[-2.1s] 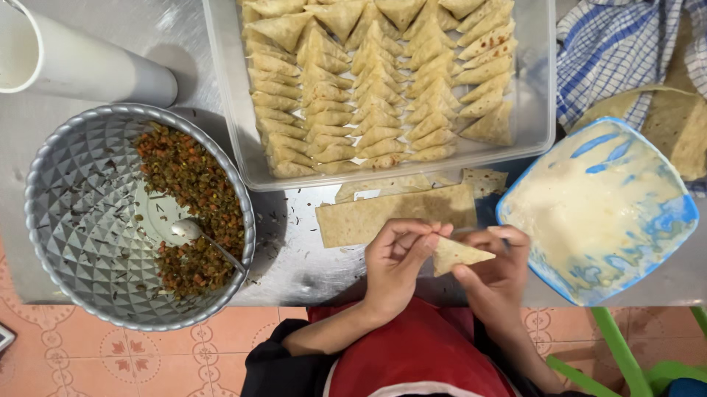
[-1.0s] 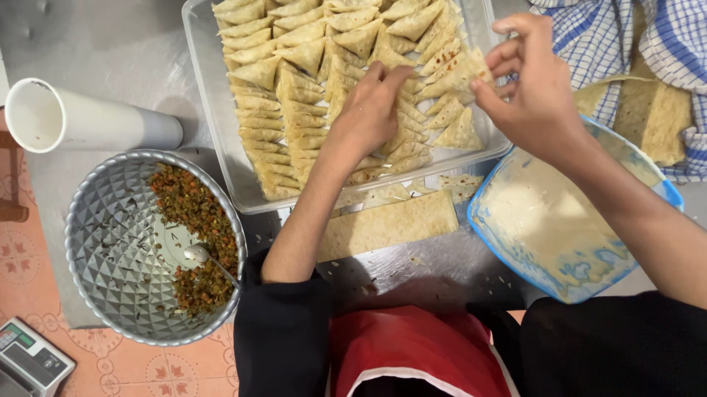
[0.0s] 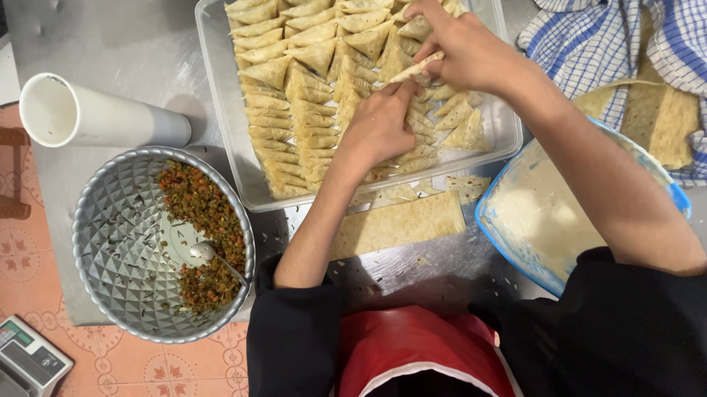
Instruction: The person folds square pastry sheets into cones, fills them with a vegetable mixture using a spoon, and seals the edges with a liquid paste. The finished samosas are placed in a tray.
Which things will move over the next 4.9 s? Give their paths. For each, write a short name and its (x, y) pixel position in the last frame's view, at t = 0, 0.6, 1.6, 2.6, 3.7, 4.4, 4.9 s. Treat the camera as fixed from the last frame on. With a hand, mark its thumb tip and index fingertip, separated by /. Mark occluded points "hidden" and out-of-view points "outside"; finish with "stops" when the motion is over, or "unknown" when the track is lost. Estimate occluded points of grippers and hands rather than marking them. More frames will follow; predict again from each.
stack of pastry strips: (398, 224) (398, 224) (398, 224) (398, 224) (395, 236) (381, 235) (377, 235)
left hand: (400, 132)/(415, 89) (393, 121)/(403, 93) (454, 326)/(450, 317) (380, 379)/(395, 358) (421, 241)/(415, 224) (426, 244)/(427, 238) (426, 248)/(427, 242)
right hand: (428, 67)/(409, 15) (419, 76)/(400, 31) (441, 62)/(441, 18) (446, 258)/(451, 239) (455, 239)/(477, 226) (451, 248)/(476, 229) (448, 250)/(472, 224)

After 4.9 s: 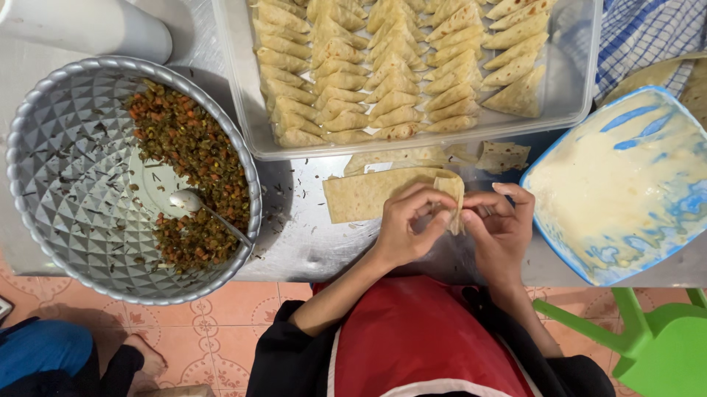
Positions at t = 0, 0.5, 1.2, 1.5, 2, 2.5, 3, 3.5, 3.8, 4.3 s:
pastry sheet folded into a samosa: hidden hidden (200, 326) (310, 263) (441, 228) (225, 319) (373, 249) (376, 183) (385, 171) (370, 211)
stack of pastry strips: (389, 192) (389, 194) (436, 164) (422, 158) stops
thin pastry strip: hidden hidden hidden hidden (358, 227) (409, 236) (400, 239) (386, 243) stops
left hand: (449, 209)/(452, 204) (446, 212)/(442, 207) (262, 231)/(254, 230) (379, 264)/(373, 258) (448, 237)/(437, 204) (128, 353)/(133, 349) (366, 264)/(356, 219) (333, 218)/(334, 182) (349, 220)/(356, 190) (330, 224)/(332, 208)
right hand: (466, 214)/(498, 188) (461, 209)/(492, 184) (475, 143)/(486, 136) (461, 190)/(481, 177) (474, 225)/(493, 200) (489, 206)/(502, 192) (399, 240)/(431, 205) (384, 189)/(372, 173) (390, 182)/(372, 172) (390, 207)/(420, 179)

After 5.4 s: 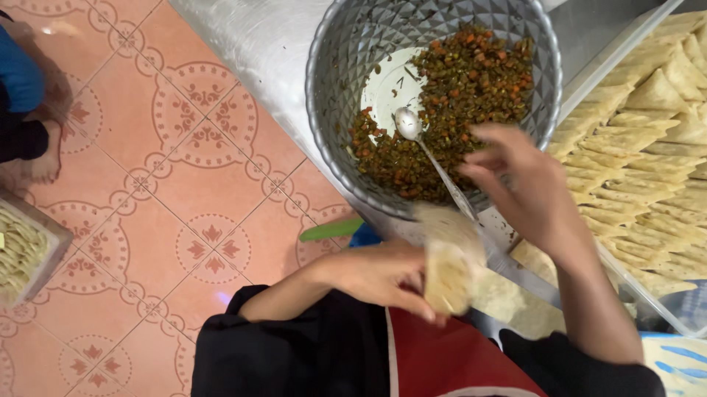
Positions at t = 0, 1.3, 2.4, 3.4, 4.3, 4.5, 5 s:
pastry sheet folded into a samosa: (450, 265) (350, 123) (406, 139) (622, 294) (634, 298) (646, 305) (619, 358)
metal spoon: (431, 158) (448, 163) (522, 146) (466, 141) stops
left hand: (436, 319)/(468, 288) (377, 154)/(368, 124) (432, 179)/(420, 130) (595, 313)/(642, 305) (602, 317)/(638, 316) (617, 342)/(636, 326) (618, 359)/(646, 368)
right hand: (466, 177)/(472, 148) (497, 168)/(489, 167) (548, 175)/(559, 184) (594, 317)/(603, 291) (643, 349)/(675, 320) (633, 347)/(697, 334) (618, 340)/(659, 332)

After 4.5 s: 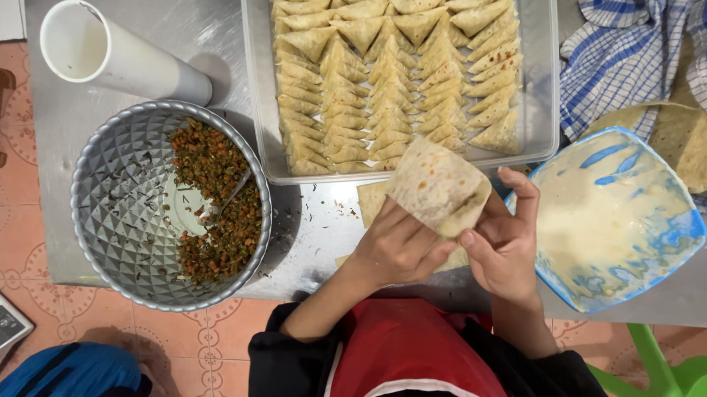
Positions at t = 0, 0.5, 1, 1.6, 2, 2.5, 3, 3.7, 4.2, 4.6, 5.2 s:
pastry sheet folded into a samosa: (440, 189) (459, 252) (477, 233) (464, 247) (469, 206) (487, 239) (483, 226) (471, 236) (457, 232) (466, 225) (454, 237)
left hand: (446, 239)/(443, 214) (434, 263)/(449, 255) (467, 252)/(460, 238) (472, 266)/(488, 241) (484, 231)/(479, 185) (494, 271)/(504, 205) (482, 271)/(498, 201) (485, 276)/(500, 218) (462, 275)/(475, 200) (466, 241)/(483, 203) (470, 266)/(446, 197)
right hand: (459, 233)/(510, 169) (472, 225)/(507, 184) (485, 252)/(538, 215) (550, 232)/(574, 202) outside/(672, 224) (547, 204)/(481, 217) (614, 279)/(533, 267) (557, 208)/(495, 215) (504, 217)/(534, 193) (489, 241)/(539, 210) (489, 250)/(548, 224)

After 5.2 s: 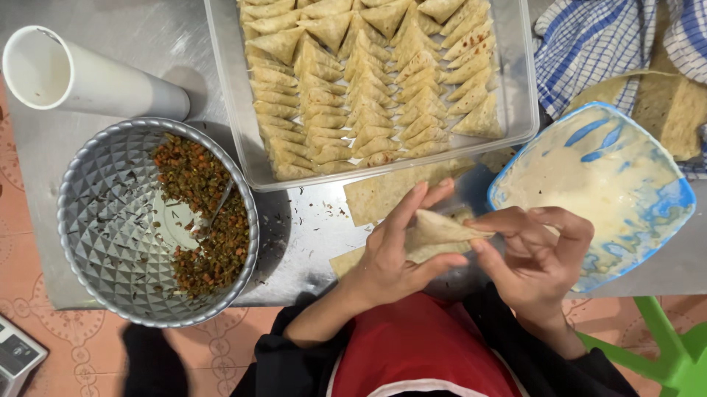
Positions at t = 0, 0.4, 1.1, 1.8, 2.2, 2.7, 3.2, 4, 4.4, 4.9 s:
pastry sheet folded into a samosa: (444, 229) (441, 233) (448, 225) (476, 123) (474, 125) (486, 122) stops
thin pastry strip: (351, 262) (351, 262) (351, 262) (351, 262) (351, 262) (351, 262) (351, 262) (400, 248) (407, 239) (409, 237)
left hand: (455, 261)/(421, 192) (451, 254)/(466, 248) (460, 232)/(438, 179) (387, 234)/(390, 219) (371, 231)/(373, 219) (364, 229)/(366, 218) (405, 246)/(405, 233) (420, 257)/(416, 262) (422, 253)/(423, 247) (442, 258)/(434, 244)
right hand: (478, 241)/(533, 210) (498, 240)/(510, 185) (480, 237)/(534, 208) (482, 126)/(477, 99) (485, 105)/(499, 66) (480, 121)/(489, 96) (459, 247)/(460, 224) (436, 254)/(456, 227) (440, 255)/(459, 229) (443, 257)/(451, 235)

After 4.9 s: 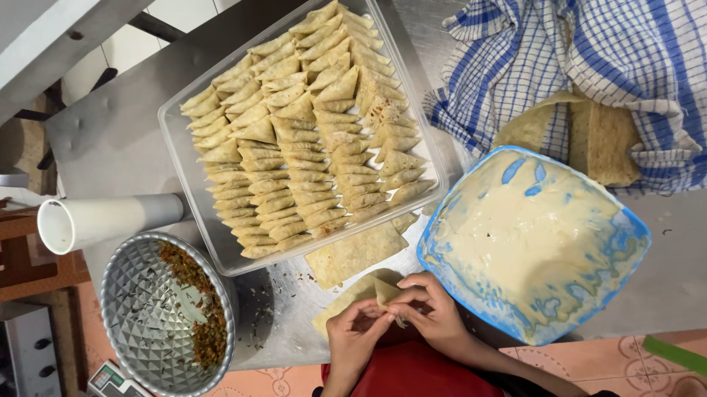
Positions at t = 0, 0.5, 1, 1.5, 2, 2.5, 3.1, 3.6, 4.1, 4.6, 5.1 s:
thin pastry strip: (356, 296) (377, 294) (389, 285) (362, 291) stops
pastry sheet folded into a cone: (386, 297) (373, 301) (331, 322) (291, 392) (304, 320) (323, 365) (320, 327) (291, 382) (187, 371) (179, 347) (188, 326)
metal spoon: (191, 302) (191, 302) (191, 302) (191, 302) (191, 302) (191, 302) (191, 302) (191, 302) (213, 289) (236, 287) (181, 301)
left hand: (391, 313)/(383, 299) (356, 307)/(359, 307) (299, 350)/(312, 343) outside/(292, 385) (309, 350)/(271, 341) (302, 349)/(299, 339) (292, 354)/(288, 324) (280, 391)/(286, 362) (213, 386)/(192, 372) (196, 344)/(176, 339) (205, 327)/(187, 327)
right hand: (395, 309)/(403, 286) (416, 292)/(418, 288) (370, 304)/(378, 279) (336, 357)/(336, 315) (334, 338)/(338, 328) (340, 351)/(320, 358) (353, 329)/(349, 309) (317, 365)/(285, 366) (213, 267)/(205, 270) (235, 274)/(238, 275) (181, 294)/(168, 284)

